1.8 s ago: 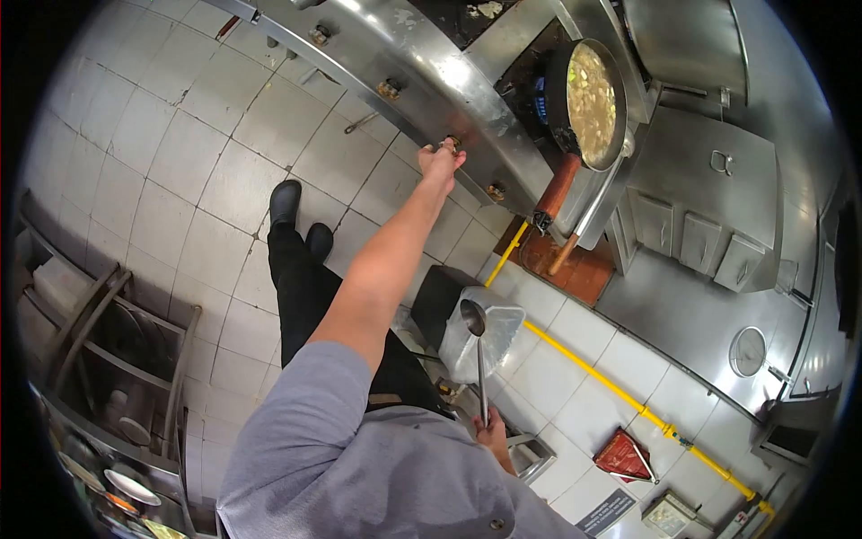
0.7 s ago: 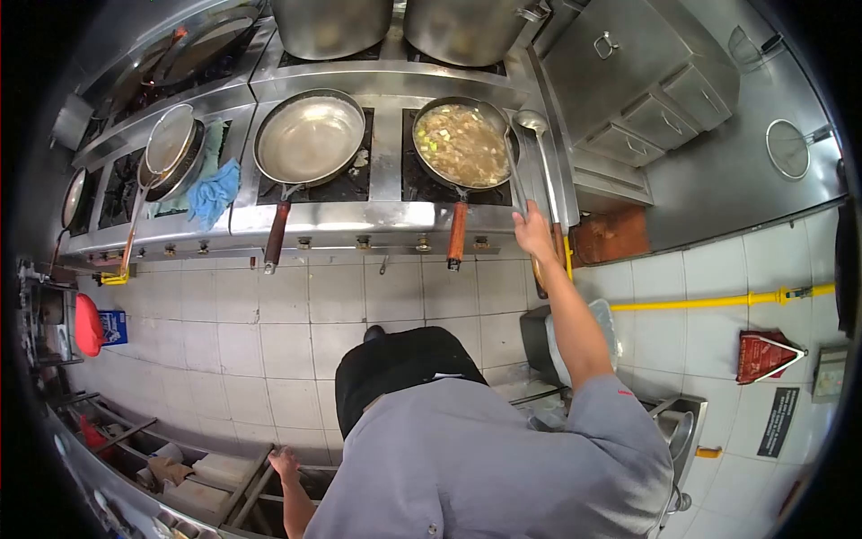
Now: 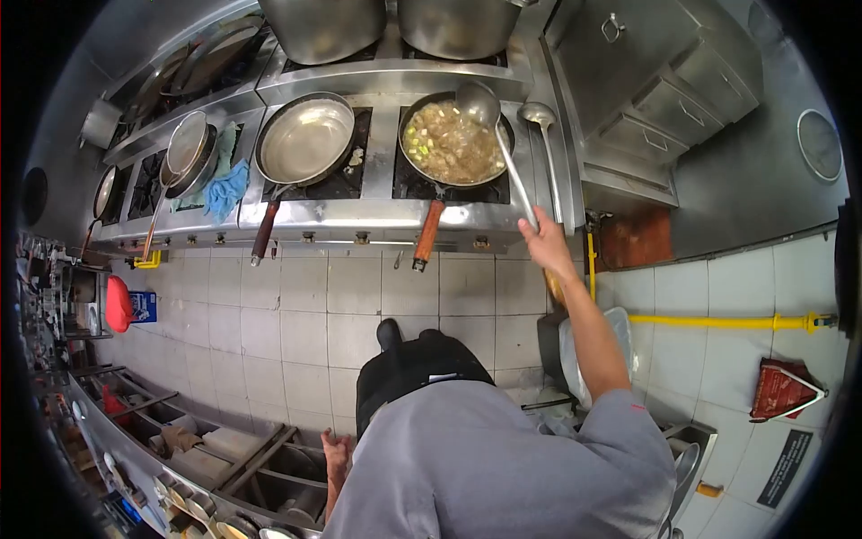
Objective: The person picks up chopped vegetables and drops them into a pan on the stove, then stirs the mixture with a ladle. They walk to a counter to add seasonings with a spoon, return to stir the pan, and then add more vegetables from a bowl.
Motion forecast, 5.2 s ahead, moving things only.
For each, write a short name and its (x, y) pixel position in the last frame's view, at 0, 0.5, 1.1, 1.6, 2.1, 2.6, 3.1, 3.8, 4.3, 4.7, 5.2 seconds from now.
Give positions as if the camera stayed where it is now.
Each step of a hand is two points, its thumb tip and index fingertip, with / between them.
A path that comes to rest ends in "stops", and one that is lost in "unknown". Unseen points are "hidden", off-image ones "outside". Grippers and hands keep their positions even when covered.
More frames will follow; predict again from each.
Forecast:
steel ladle with wooden handle: (515, 172) (532, 179) (527, 182) (518, 188) (521, 186) (440, 286) (330, 519) outside outside outside (363, 475)
left hand: (347, 435)/(329, 427) (370, 458)/(350, 452) (349, 459)/(331, 452) (321, 462)/(307, 456) (316, 450)/(301, 441) (304, 423)/(288, 412) (320, 422)/(305, 415) (355, 435)/(346, 428) (375, 435)/(367, 427) (355, 445)/(350, 437) (310, 447)/(301, 435)
right hand: (525, 221)/(529, 212) (548, 205)/(553, 199) (538, 210)/(549, 203) (525, 217)/(543, 206) (533, 226)/(547, 219) (571, 451)/(597, 391) unknown

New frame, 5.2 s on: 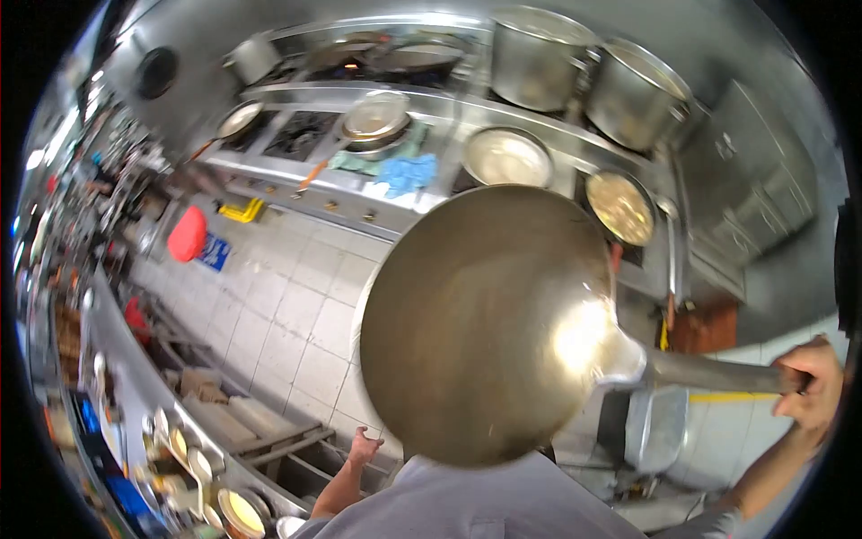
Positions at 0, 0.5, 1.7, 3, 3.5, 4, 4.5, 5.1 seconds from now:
steel ladle with wooden handle: (667, 369) (684, 497) outside outside (491, 377) (280, 305) (194, 323) (173, 345)
left hand: (384, 447)/(377, 432) (405, 397)/(401, 377) (440, 470)/(447, 449) (404, 428)/(398, 407) (319, 437)/(312, 427) (162, 436)/(156, 444) (145, 440)/(143, 447) (147, 450)/(150, 460)
right hand: (774, 424)/(779, 379) outside outside outside (492, 407)/(499, 393) (290, 321)/(294, 311) (205, 336)/(207, 326) (182, 358)/(184, 348)

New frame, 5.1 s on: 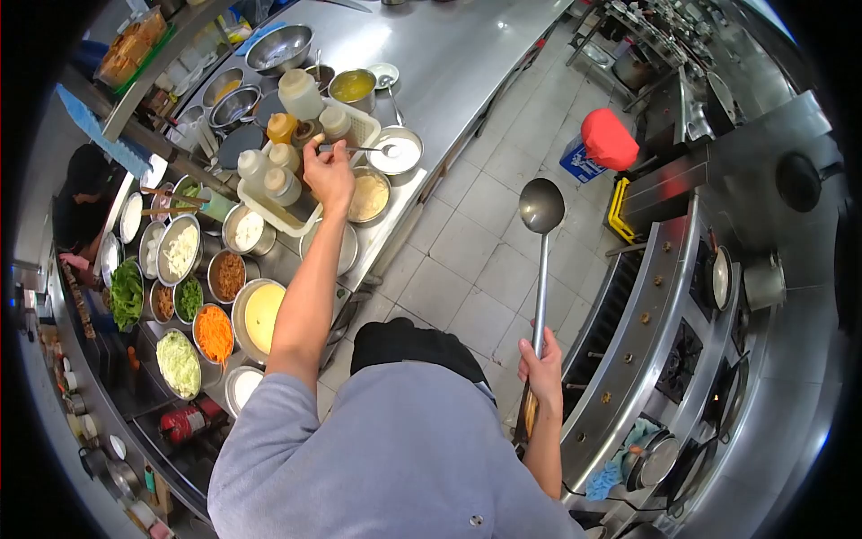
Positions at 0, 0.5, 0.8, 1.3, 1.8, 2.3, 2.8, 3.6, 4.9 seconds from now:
steel ladle with wooden handle: (540, 303) (524, 302) (513, 302) (449, 280) (451, 299) (504, 371) outside outside outside
small metal seasoning spoon: (366, 150) (363, 154) (368, 148) (372, 134) (337, 148) hidden hidden hidden hidden
left hand: (342, 142)/(322, 139) (346, 146)/(331, 142) (341, 143)/(325, 140) (344, 131)/(330, 123) (336, 146)/(325, 134) (376, 159)/(357, 132) (498, 371)/(509, 351) (467, 486)/(482, 481) (452, 518)/(457, 511)
right hand: (521, 340)/(531, 325) (504, 348)/(514, 326) (492, 349)/(502, 327) (444, 316)/(441, 297) (447, 338)/(445, 317) (489, 418)/(488, 391) outside outside outside

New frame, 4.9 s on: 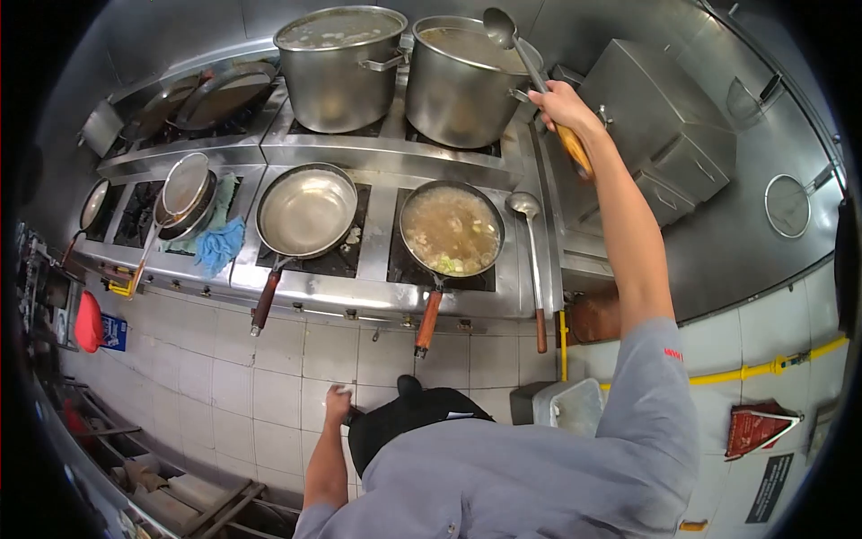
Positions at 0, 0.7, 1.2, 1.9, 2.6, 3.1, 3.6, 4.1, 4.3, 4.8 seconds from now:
steel ladle with wooden handle: (536, 81) (524, 58) (573, 82) (501, 274) (499, 266) (480, 272) (514, 271) (502, 296) (499, 295) (515, 286)
left hand: (348, 392)/(342, 387) (340, 473)/(331, 468) (332, 416)/(325, 408) (398, 321)/(403, 322) (401, 320)/(399, 328) (401, 320)/(398, 328) (383, 367)/(377, 369) (407, 425)/(399, 408) (558, 430)/(570, 396) (680, 435)/(673, 419)
right hand: (529, 93)/(536, 101) (530, 50)/(528, 55) (591, 75)/(557, 80) (526, 282)/(504, 284) (500, 291)/(510, 272) (485, 296)/(491, 275) (518, 297)/(524, 272) (502, 305)/(495, 299) (508, 317)/(498, 310) (516, 317)/(526, 295)

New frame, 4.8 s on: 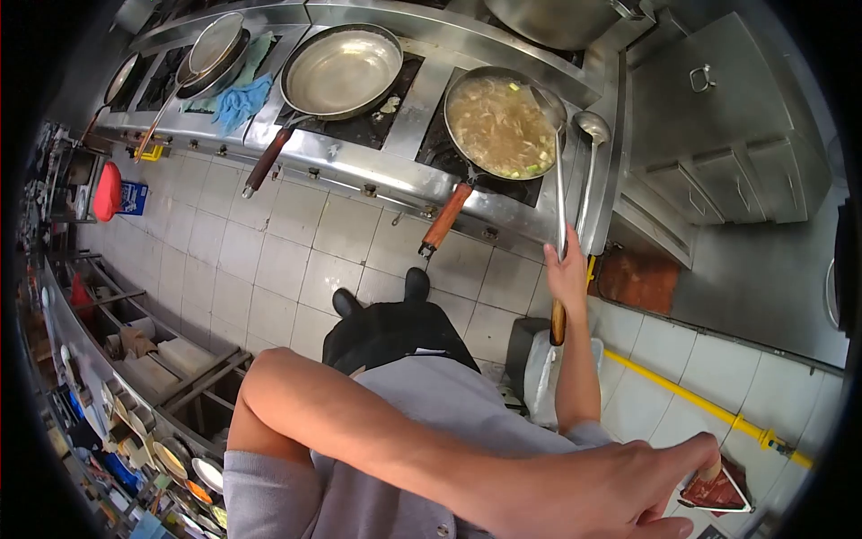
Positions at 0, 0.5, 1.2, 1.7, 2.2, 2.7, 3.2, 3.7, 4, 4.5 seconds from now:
steel ladle with wooden handle: (560, 209) (522, 206) hidden hidden hidden hidden hidden hidden hidden hidden
left hand: outside/(693, 499) (335, 514)/(326, 476) (265, 488)/(259, 484) (311, 519)/(313, 521) outside outside outside outside outside outside
right hand: (550, 246)/(570, 224) (515, 236)/(541, 210) (206, 430)/(179, 421) (186, 513)/(169, 514) outside/(137, 519) outside outside/(149, 537) (142, 533)/(140, 525) outside outside/(201, 537)

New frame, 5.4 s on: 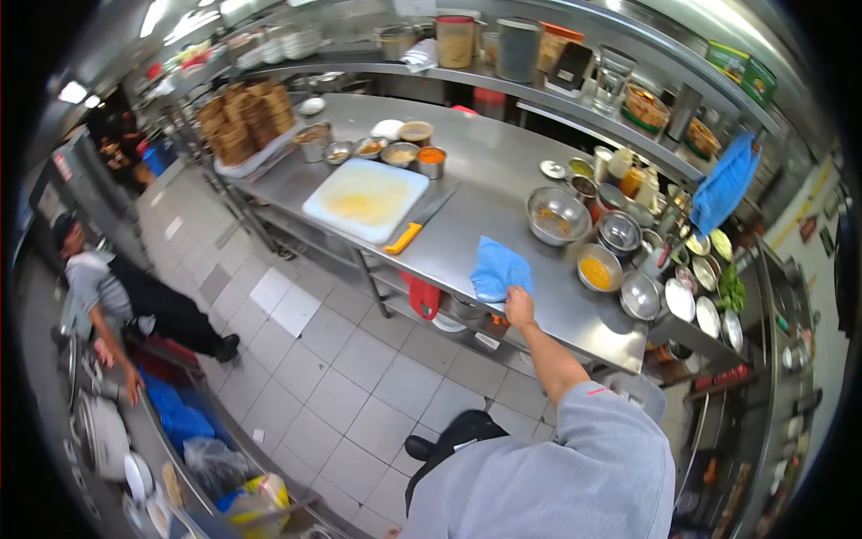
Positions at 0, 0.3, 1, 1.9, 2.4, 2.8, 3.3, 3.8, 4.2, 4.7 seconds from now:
left hand: (392, 514)/(386, 510) (296, 434)/(289, 428) (302, 389)/(304, 386) (491, 483)/(500, 482) (501, 494)/(507, 491) (579, 508)/(581, 504) (644, 528)/(647, 523) outside/(603, 538) outside outside
right hand: (509, 300)/(509, 294) (506, 295)/(508, 294) (437, 460)/(439, 461) outside outside outside outside unknown

